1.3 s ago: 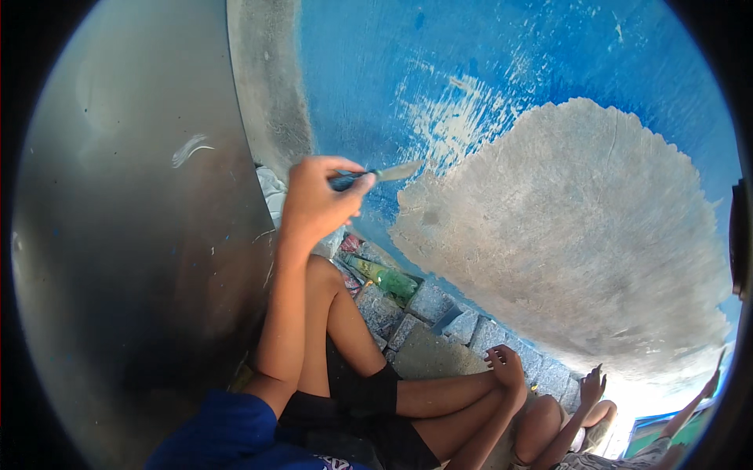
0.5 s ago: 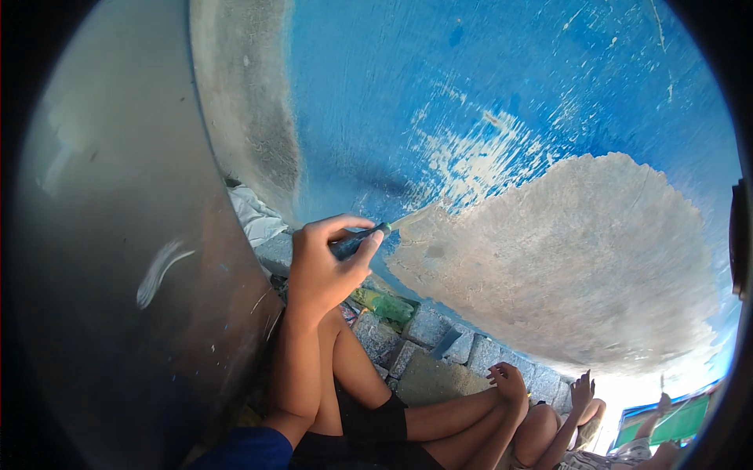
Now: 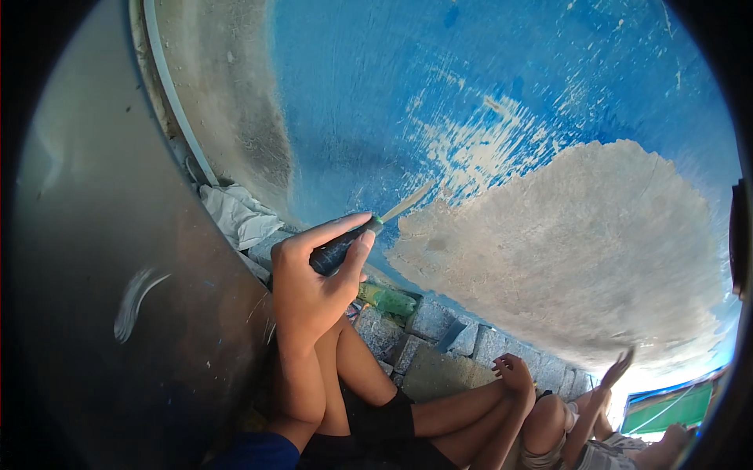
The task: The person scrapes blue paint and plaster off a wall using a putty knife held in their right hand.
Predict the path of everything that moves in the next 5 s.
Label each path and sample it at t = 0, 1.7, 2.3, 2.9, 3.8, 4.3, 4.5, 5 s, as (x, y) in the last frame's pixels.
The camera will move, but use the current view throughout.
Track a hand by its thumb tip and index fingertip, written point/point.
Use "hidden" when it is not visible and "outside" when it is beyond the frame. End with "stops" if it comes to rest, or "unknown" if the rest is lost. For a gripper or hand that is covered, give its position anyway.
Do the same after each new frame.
left hand: (373, 239)/(369, 221) (376, 235)/(363, 214) (377, 234)/(366, 208) (363, 239)/(352, 214) (382, 237)/(372, 221) (373, 237)/(366, 216) (374, 236)/(368, 218) (360, 232)/(356, 214)

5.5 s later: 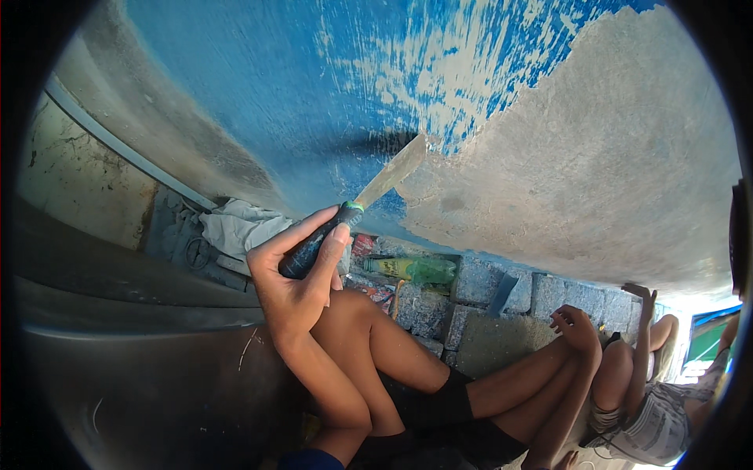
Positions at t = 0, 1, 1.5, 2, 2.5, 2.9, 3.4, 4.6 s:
putty knife with dark blue handle: (353, 209) (346, 198) (347, 189) (357, 199) (364, 212) (340, 208) (336, 214) (368, 200)
left hand: (343, 230)/(335, 207) (335, 213)/(328, 196) (336, 202)/(329, 181) (347, 218)/(340, 198) (352, 237)/(342, 214) (334, 228)/(324, 204) (335, 232)/(323, 209) (362, 225)/(347, 203)

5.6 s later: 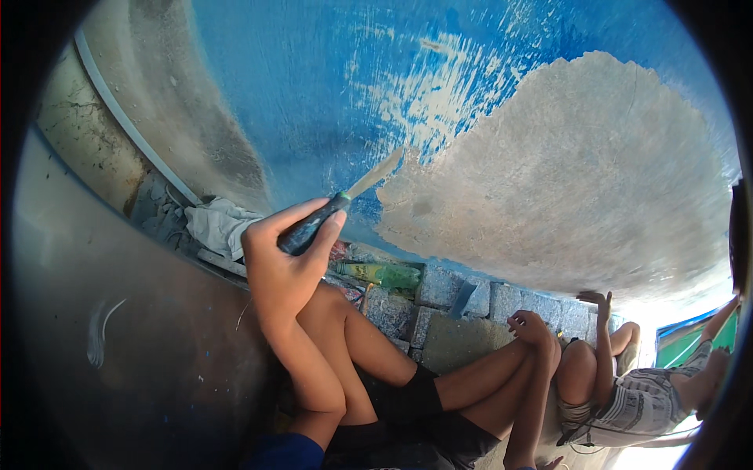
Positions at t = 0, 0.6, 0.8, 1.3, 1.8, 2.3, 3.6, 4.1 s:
putty knife with dark blue handle: (342, 200) (360, 197) (338, 199) (348, 199) (360, 198) (350, 199) (363, 198) (361, 202)
left hand: (340, 216)/(327, 199) (356, 206)/(344, 194) (339, 210)/(328, 199) (350, 211)/(336, 196) (357, 213)/(343, 198) (347, 215)/(334, 201) (357, 213)/(344, 189) (357, 214)/(346, 193)

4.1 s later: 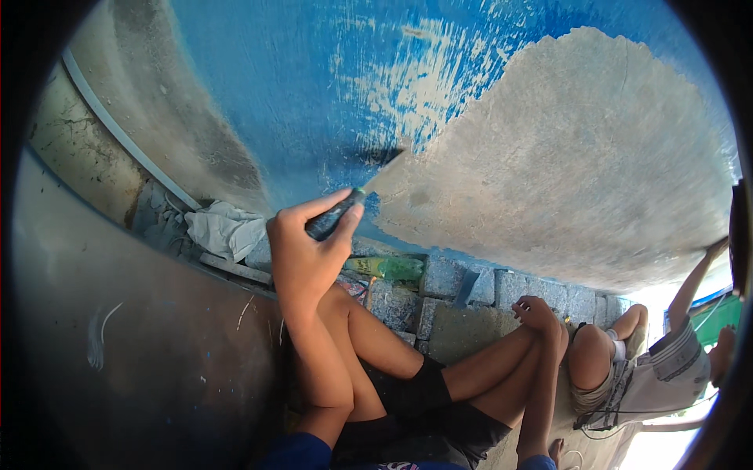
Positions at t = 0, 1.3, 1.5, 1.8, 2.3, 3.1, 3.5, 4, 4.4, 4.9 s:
putty knife with dark blue handle: (359, 194) (343, 192) (362, 192) (363, 195) (395, 199) (331, 204) (340, 187) (395, 209) (408, 166) (402, 168)
left hand: (355, 207)/(343, 186) (348, 211)/(334, 188) (354, 205)/(340, 184) (359, 205)/(342, 183) (381, 211)/(370, 189) (336, 226)/(320, 200) (335, 206)/(321, 180) (384, 219)/(374, 190) (396, 187)/(392, 152) (390, 193)/(388, 153)

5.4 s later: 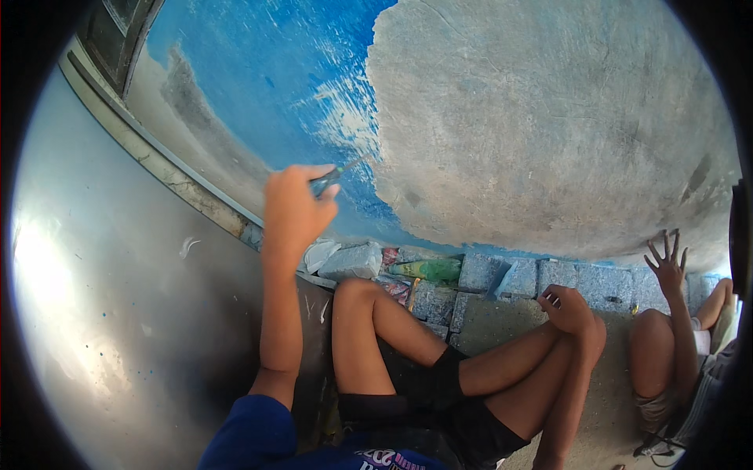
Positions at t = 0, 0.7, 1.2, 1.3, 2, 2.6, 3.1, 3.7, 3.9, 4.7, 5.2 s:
putty knife with dark blue handle: (338, 173) (339, 173) (348, 168) (345, 172) (374, 193) (341, 184) (341, 177) (347, 178) (346, 173) (363, 186) (368, 199)
left hand: (334, 188)/(331, 169) (336, 191)/(332, 170) (337, 187)/(335, 167) (337, 185)/(335, 165) (362, 198)/(363, 182) (333, 201)/(330, 178) (338, 193)/(334, 172) (338, 193)/(335, 172) (339, 192)/(337, 171) (350, 200)/(349, 179) (359, 212)/(358, 191)

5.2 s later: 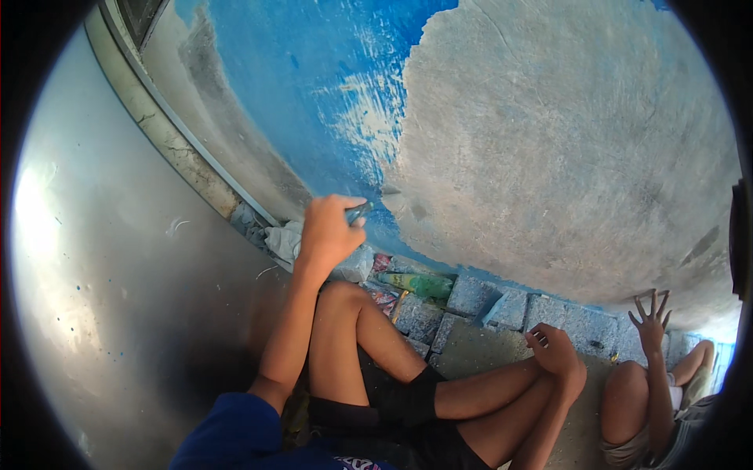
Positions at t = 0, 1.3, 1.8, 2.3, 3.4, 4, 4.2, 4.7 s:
putty knife with dark blue handle: (368, 207) (325, 176) (353, 180) (345, 178) (349, 180) (337, 189) (372, 209) (350, 192)
left hand: (357, 219)/(359, 196) (323, 200)/(319, 176) (338, 199)/(343, 172) (330, 198)/(336, 171) (335, 202)/(339, 176) (332, 213)/(338, 185) (364, 221)/(370, 199) (334, 213)/(339, 187)

